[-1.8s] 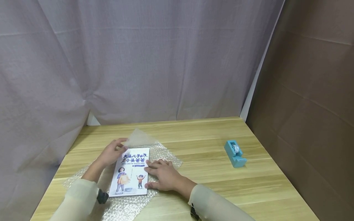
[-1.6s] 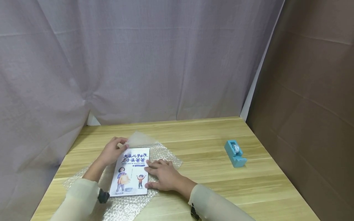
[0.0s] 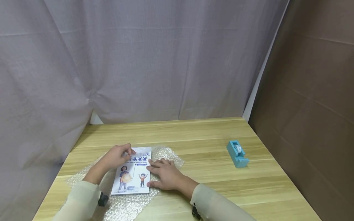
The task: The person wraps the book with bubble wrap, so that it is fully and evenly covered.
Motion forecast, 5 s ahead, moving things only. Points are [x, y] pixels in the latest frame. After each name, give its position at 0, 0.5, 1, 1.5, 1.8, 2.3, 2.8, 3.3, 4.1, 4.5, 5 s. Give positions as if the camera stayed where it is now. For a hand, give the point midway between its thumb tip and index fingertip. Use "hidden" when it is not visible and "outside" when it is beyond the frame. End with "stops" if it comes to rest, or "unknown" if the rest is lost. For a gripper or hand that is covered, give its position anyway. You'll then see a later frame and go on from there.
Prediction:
left hand: [138, 156] [137, 157] [146, 157] [146, 157] [148, 153] stops

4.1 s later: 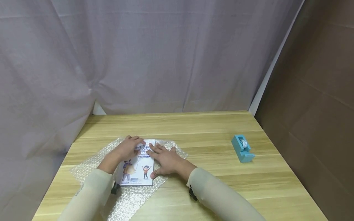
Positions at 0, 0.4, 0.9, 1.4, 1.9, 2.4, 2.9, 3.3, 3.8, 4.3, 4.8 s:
left hand: [149, 147] [149, 147] [149, 147] [149, 147] [148, 149] [143, 155] [141, 159] [138, 166] [134, 175] [128, 187] [121, 200]

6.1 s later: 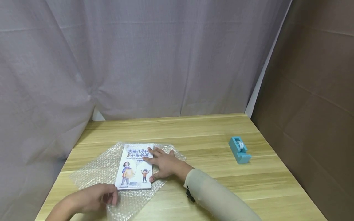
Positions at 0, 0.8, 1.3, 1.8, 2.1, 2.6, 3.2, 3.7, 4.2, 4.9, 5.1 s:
left hand: [115, 205] [122, 183] [128, 185] [132, 177] [132, 173] [135, 167] [136, 165] [137, 165] [139, 162] stops

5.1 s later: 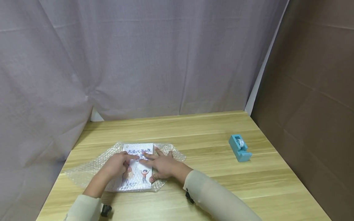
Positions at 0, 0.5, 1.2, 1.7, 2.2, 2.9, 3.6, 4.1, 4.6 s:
left hand: [138, 162] [139, 162] [141, 162] [143, 162] [143, 162] [142, 162] [135, 157] [115, 159] [102, 164]
right hand: [150, 170] [148, 172] [148, 175] [149, 174] [146, 173] stops

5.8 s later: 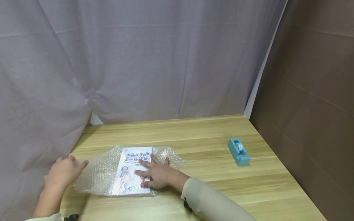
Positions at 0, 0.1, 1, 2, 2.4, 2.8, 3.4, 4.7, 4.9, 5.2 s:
clear bubble wrap sheet: [130, 172] [130, 171] [134, 172] [137, 172] stops
left hand: [89, 160] [91, 158] [113, 158] [140, 162] [144, 164] [149, 166] [150, 167] [151, 171] stops

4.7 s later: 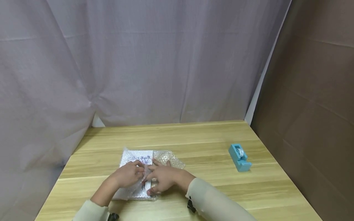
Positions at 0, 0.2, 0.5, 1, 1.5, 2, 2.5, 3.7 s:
right hand: [151, 188] [151, 187] [152, 180] [156, 174] [157, 179] stops

